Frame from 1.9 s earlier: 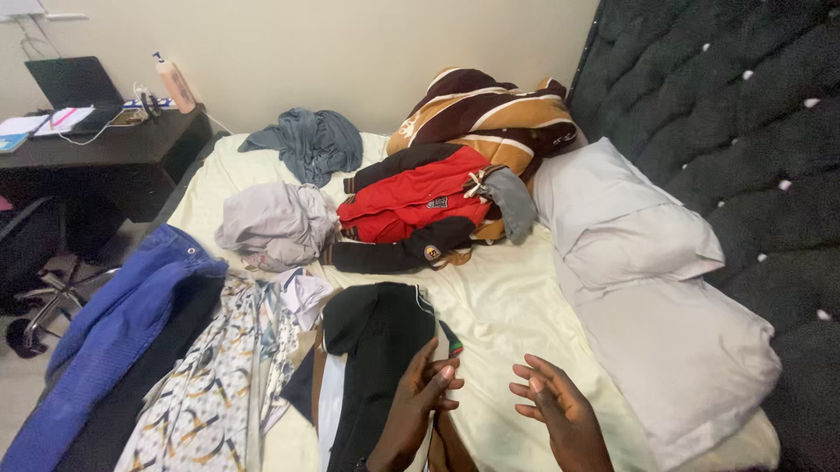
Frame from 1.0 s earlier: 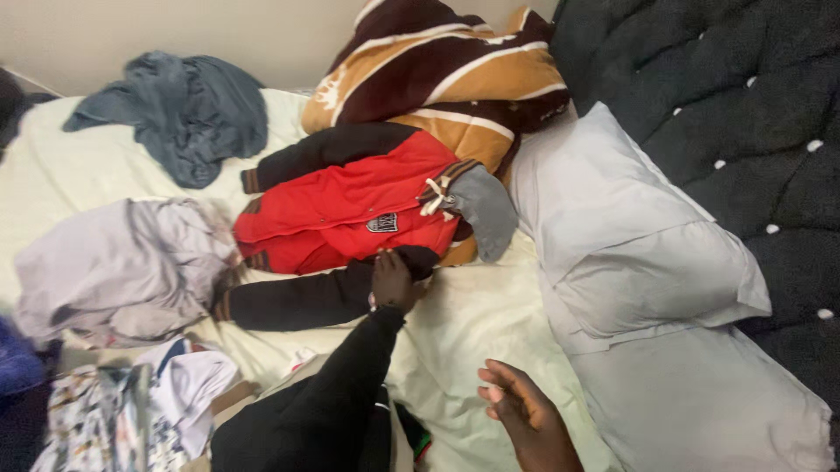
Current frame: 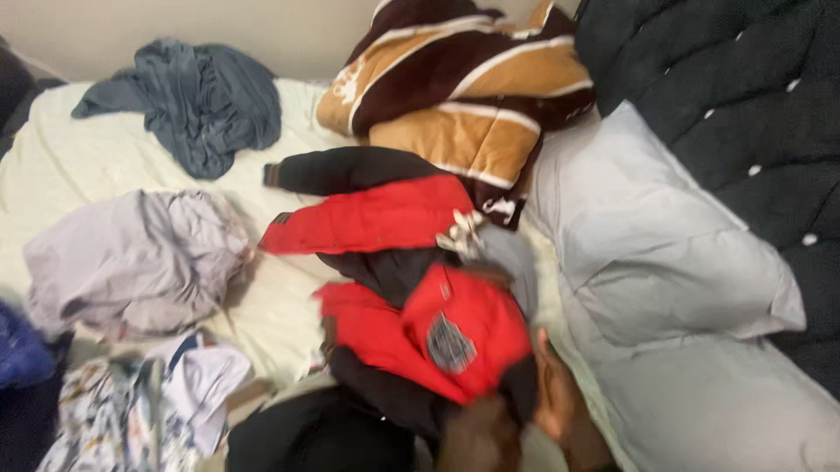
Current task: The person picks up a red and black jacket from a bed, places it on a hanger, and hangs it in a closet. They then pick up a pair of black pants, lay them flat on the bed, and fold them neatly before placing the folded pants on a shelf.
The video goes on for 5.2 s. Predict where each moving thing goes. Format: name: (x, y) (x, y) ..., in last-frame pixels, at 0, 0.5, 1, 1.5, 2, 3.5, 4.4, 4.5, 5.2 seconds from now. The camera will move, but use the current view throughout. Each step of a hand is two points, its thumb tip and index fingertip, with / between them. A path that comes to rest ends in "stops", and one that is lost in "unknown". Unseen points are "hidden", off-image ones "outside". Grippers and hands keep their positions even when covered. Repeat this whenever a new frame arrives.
red and black hooded jacket: (407, 282) outside hidden hidden outside hidden outside outside outside
left hand: (510, 435)/(498, 415) (492, 419)/(481, 393) (559, 436)/(473, 343) (788, 317)/(799, 293) outside outside (492, 444)/(491, 427) (484, 453)/(476, 431) outside
right hand: (544, 336)/(512, 334) (615, 418)/(606, 392) outside unknown

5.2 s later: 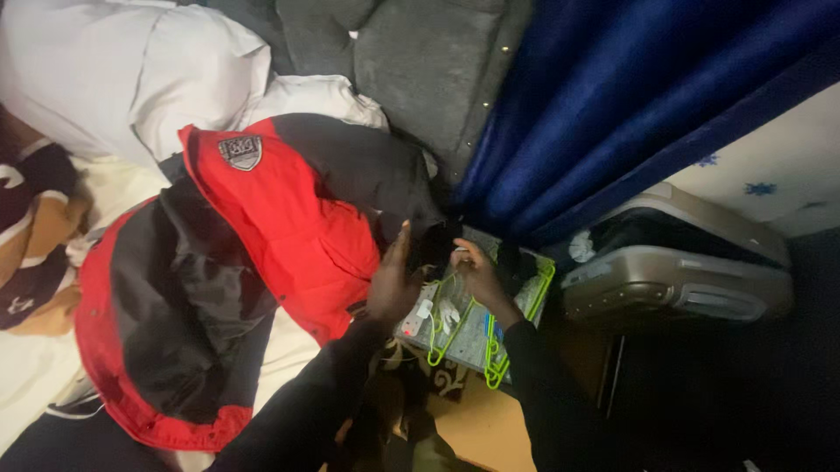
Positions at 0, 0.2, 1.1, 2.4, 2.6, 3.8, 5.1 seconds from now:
red and black hooded jacket: (243, 262) (243, 262) (243, 262) (243, 262) (243, 262) (205, 224) (132, 335)
lime green plastic hanger: (448, 315) (448, 315) (448, 301) (363, 247) (269, 232) (141, 124) (58, 270)
left hand: (421, 270)/(403, 221) (431, 274)/(422, 229) (424, 323)/(403, 283) (369, 264)/(387, 255) (305, 242)/(310, 240) outside outside
right hand: (458, 260)/(456, 243) (482, 273)/(482, 262) (441, 273)/(448, 276) (467, 220)/(494, 199) (418, 217)/(424, 186) (346, 132)/(345, 142) (189, 210)/(201, 210)

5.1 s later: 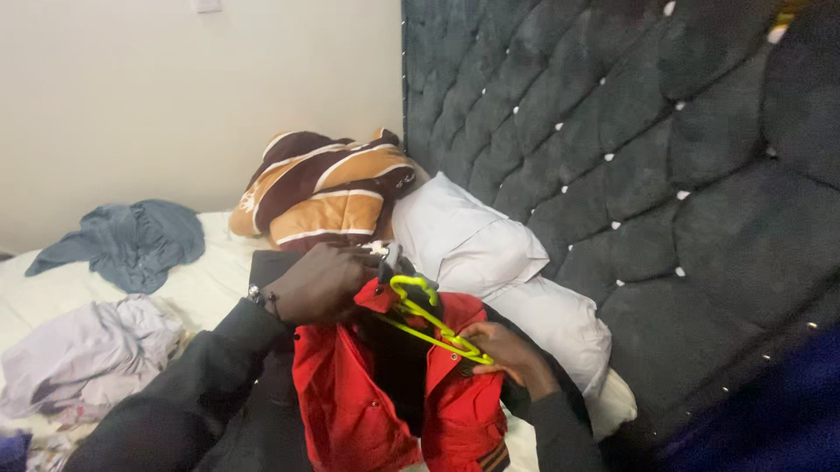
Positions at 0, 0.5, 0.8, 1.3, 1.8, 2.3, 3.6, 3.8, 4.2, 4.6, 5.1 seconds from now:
red and black hooded jacket: (394, 380) (409, 378) (436, 358) (434, 356) (430, 347) (488, 339) (420, 350) (437, 359) (441, 379) (428, 383) (418, 386)
lime green plastic hanger: (427, 325) (430, 301) (431, 265) (386, 204) (473, 177) (525, 176) (470, 192) (461, 228) (479, 239) (496, 233) (541, 232)
left hand: (361, 306)/(379, 282) (360, 297)/(367, 279) (374, 281)/(375, 267) (350, 238)/(352, 210) (339, 201)/(349, 159) (416, 233)/(402, 160) (438, 251)/(436, 197) (452, 244)/(454, 229) (493, 212)/(508, 208) (496, 218)/(514, 203) (541, 213)/(554, 198)
right hand: (461, 335)/(459, 339) (521, 284)/(513, 291) (559, 203)/(552, 204) (562, 294)/(559, 276) (601, 235)/(584, 210) (659, 218)/(648, 192) (515, 296)/(521, 270) (528, 290)/(542, 263) (486, 300)/(502, 241) (503, 265)/(500, 261) (503, 263)/(519, 253)

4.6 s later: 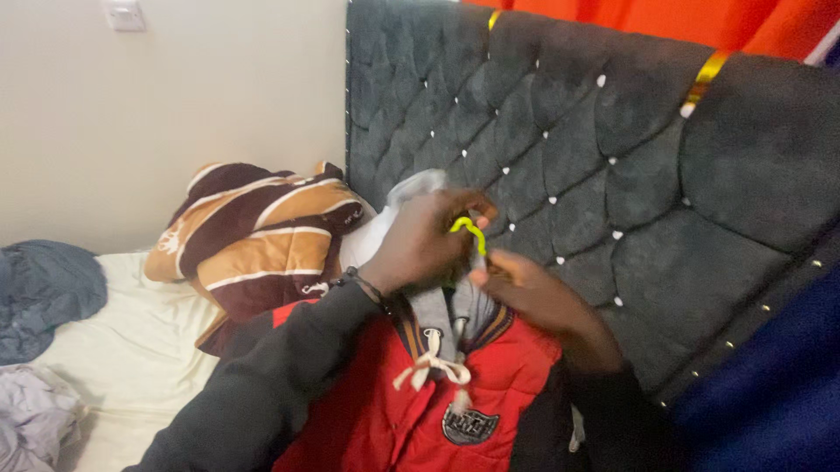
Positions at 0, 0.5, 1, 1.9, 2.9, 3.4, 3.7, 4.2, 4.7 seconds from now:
red and black hooded jacket: (427, 393) (430, 396) (458, 414) outside outside hidden hidden hidden hidden
lime green plastic hanger: (466, 249) (510, 246) (535, 257) (615, 449) outside hidden hidden hidden hidden
left hand: (470, 234)/(485, 220) (511, 229)/(522, 215) (541, 235)/(561, 209) outside/(679, 417) outside unknown
right hand: (473, 279)/(467, 277) (476, 276)/(489, 266) (508, 276)/(511, 254) (578, 446)/(589, 430) outside unknown

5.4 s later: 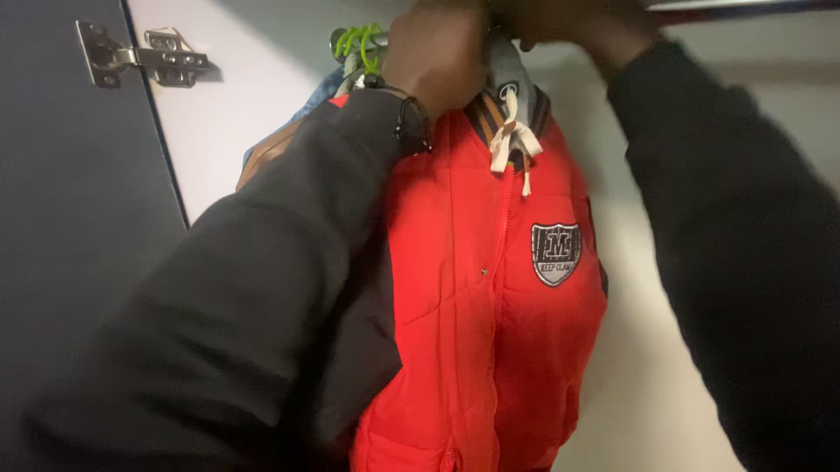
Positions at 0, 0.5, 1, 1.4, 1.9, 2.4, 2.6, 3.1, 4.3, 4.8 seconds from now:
red and black hooded jacket: (466, 282) (464, 320) (461, 388) (446, 401) (434, 379) (435, 407) stops

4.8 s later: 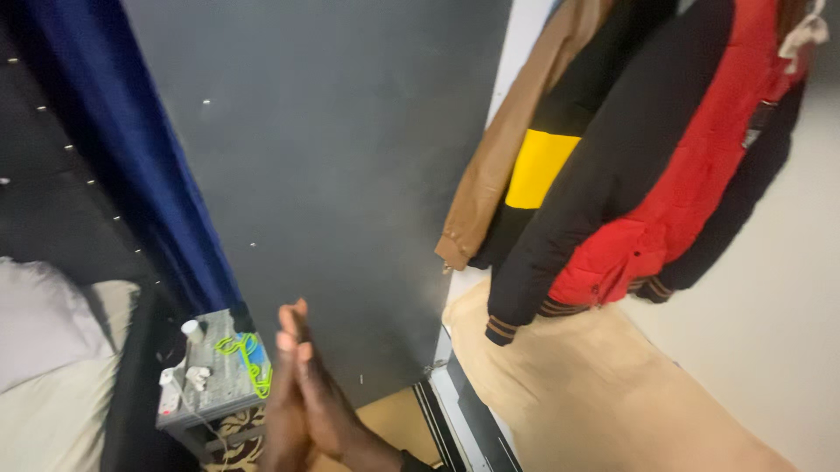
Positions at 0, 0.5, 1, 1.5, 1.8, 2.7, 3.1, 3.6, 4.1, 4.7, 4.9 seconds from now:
left hand: (284, 336)/(297, 310) (319, 362)/(284, 327) (367, 369)/(317, 349) outside outside outside outside outside outside outside outside
right hand: (298, 359)/(293, 310) (321, 351)/(291, 325) (327, 334)/(274, 363) outside outside outside outside outside outside outside outside

